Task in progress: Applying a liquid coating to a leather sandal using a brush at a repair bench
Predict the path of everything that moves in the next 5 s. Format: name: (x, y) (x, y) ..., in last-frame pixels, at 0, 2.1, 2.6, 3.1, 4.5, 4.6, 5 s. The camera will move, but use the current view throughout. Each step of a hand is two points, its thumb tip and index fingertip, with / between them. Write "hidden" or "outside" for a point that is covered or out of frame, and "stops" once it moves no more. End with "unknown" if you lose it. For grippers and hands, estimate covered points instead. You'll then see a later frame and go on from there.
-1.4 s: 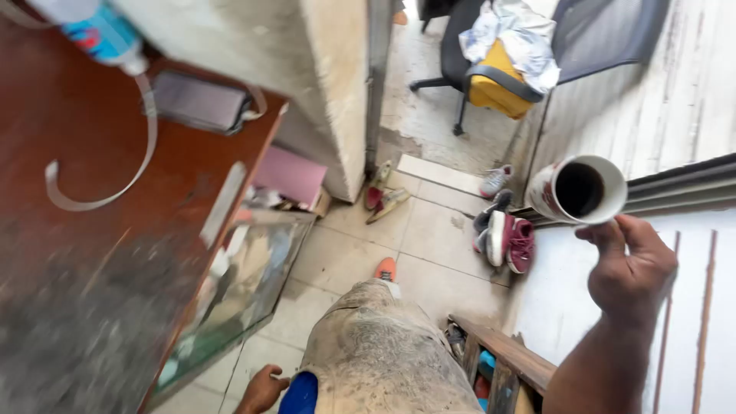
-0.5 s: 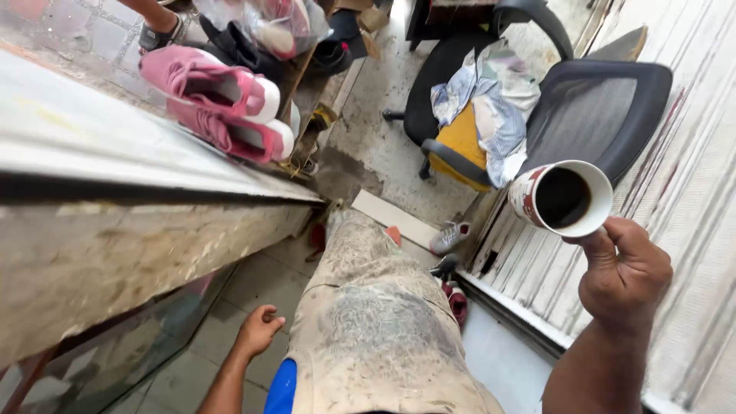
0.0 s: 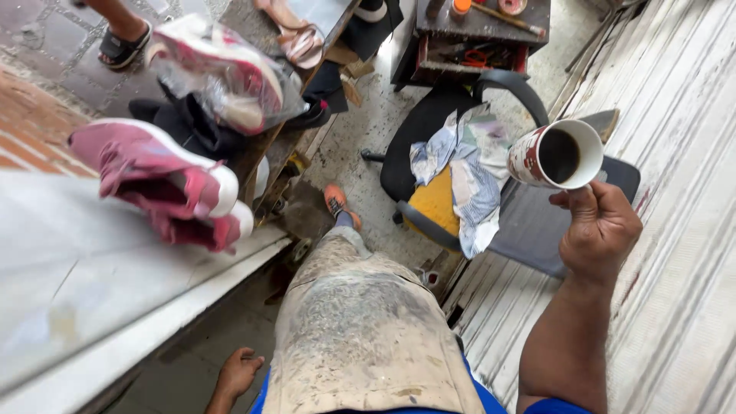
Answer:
white patterned coffee mug: (555, 155) hidden hidden (493, 47) (587, 75) (591, 76) (596, 63)

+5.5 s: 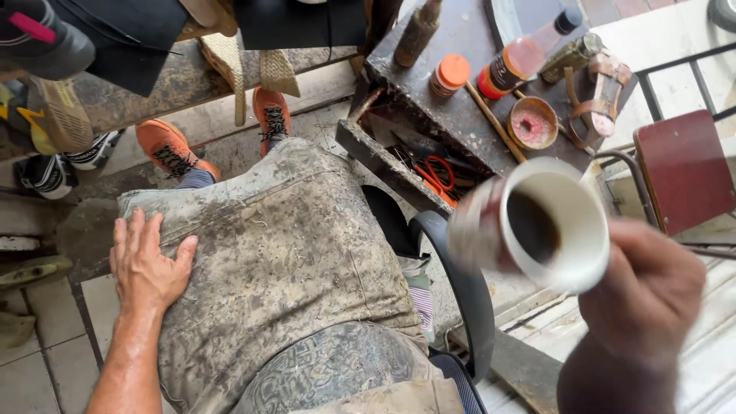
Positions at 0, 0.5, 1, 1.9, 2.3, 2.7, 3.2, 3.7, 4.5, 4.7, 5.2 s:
white patterned coffee mug: (531, 225) outside outside (453, 4) stops
left hand: (192, 242)/(158, 216) (190, 240)/(157, 215) (190, 239)/(156, 213) (186, 251)/(147, 221) (201, 250)/(145, 228) (191, 212)/(141, 193) (184, 212)/(142, 200) (219, 273)/(153, 245) (150, 300)/(196, 271) (159, 338)/(166, 318) (201, 250)/(144, 229)
right hand: (593, 237)/(584, 220) (504, 16)/(489, 30) (478, 40)/(485, 35) (365, 177)/(357, 167) (257, 251)/(289, 184) (224, 206)/(255, 143) (313, 262)/(303, 234) (270, 263)/(293, 197) (320, 247)/(306, 219) (339, 242)/(335, 224) (253, 221)/(280, 162)

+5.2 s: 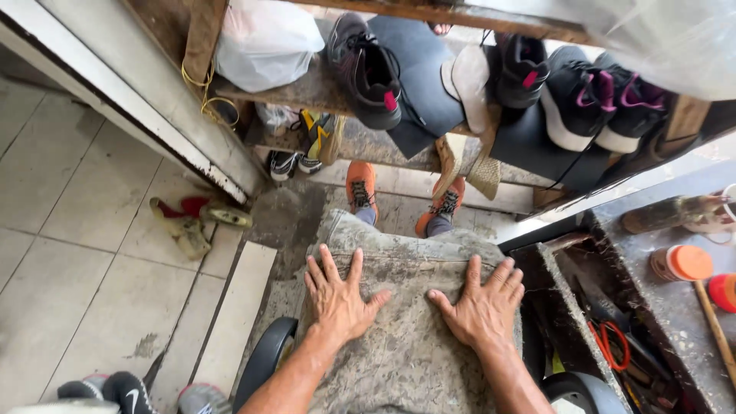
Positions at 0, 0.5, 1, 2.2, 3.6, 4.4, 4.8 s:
worn wooden tool drawer: (598, 328) (598, 328) (598, 328) (598, 328) (598, 328) (621, 332) (641, 320)
small pink-stained bowl: outside outside outside outside (714, 325) (722, 314) (722, 314)
left hand: (388, 292)/(356, 250) (384, 233)/(350, 210) (365, 263)/(359, 237) (371, 290)/(363, 244) (420, 290)/(421, 255) (573, 278)/(642, 271) (639, 262)/(644, 266)
right hand: (432, 291)/(476, 257) (428, 287)/(454, 247) outside/(460, 375) (673, 255)/(695, 260) (697, 355)/(712, 354) (618, 406)/(670, 377) (662, 390)/(685, 395)

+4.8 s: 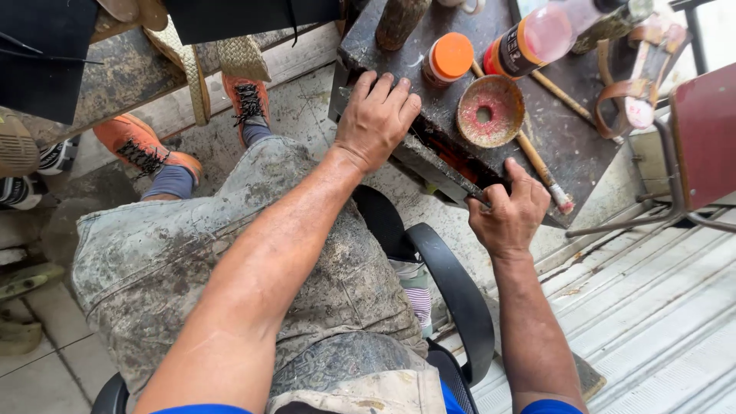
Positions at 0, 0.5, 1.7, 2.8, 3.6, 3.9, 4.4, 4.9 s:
worn wooden tool drawer: (431, 159) (385, 192) stops
grimy brown squeeze bottle: (399, 22) (399, 22) (399, 22) (399, 22) (398, 5) (396, 1) (553, 148) (530, 137)
left hand: (404, 98)/(411, 99) (351, 168)/(345, 128) (161, 265)/(117, 245) (65, 192)/(19, 155) (194, 215)/(166, 192) (193, 216)/(167, 196) (191, 220)/(171, 200) (190, 221)/(172, 204)
right hand: (477, 202)/(490, 200) (482, 148)/(493, 141) unknown

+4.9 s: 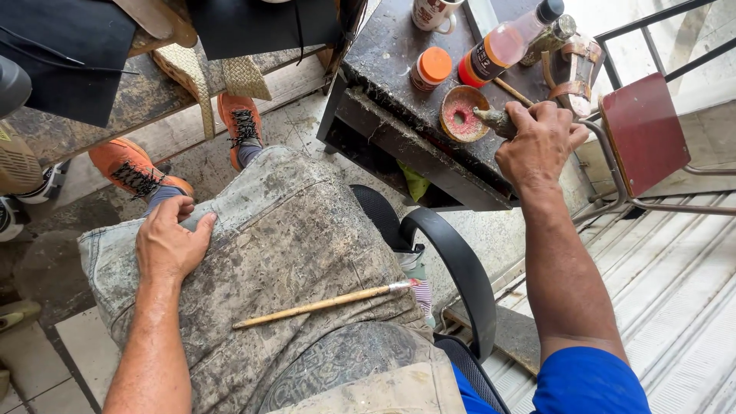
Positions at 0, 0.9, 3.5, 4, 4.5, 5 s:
long wooden paintbrush: (325, 304) (325, 304) (325, 304) (314, 304) (335, 324) (511, 298)
grimy brown squeeze bottle: (504, 122) (492, 116) hidden hidden (495, 171) (495, 171)
tan leather strappy sandal: hidden hidden outside outside (226, 275) (270, 268)
left hand: (209, 219)/(192, 204) (208, 219)/(190, 204) outside outside (174, 292)/(214, 276) (245, 275)/(265, 262)

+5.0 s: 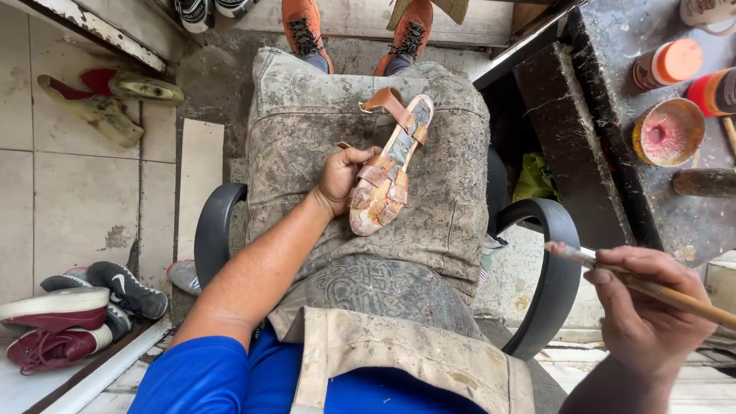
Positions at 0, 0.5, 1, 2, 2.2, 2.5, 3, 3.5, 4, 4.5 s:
long wooden paintbrush: (667, 296) (591, 184) outside outside outside outside outside (656, 22) (598, 38) (632, 27)
grimy brown squeeze bottle: (705, 183) hidden hidden outside outside (692, 8) (641, 8) stops
tan leather strappy sandal: (391, 163) (392, 161) (407, 166) (428, 174) (424, 175) (424, 174) (418, 167) (434, 157) (419, 161) (419, 163)
left hand: (369, 155)/(390, 156) (365, 155)/(394, 149) (370, 167)/(406, 153) (405, 157)/(443, 160) (402, 154)/(441, 158) (402, 158)/(438, 154) (395, 150)/(431, 145) (399, 150)/(441, 143) (409, 113)/(451, 146) (412, 128)/(416, 131)
right hand: (595, 266)/(630, 264) (627, 212)/(624, 215) (677, 200)/(714, 203) outside outside outside (693, 26)/(721, 20) (522, 149)/(513, 136) (481, 161)/(484, 135) (489, 161)/(483, 145)

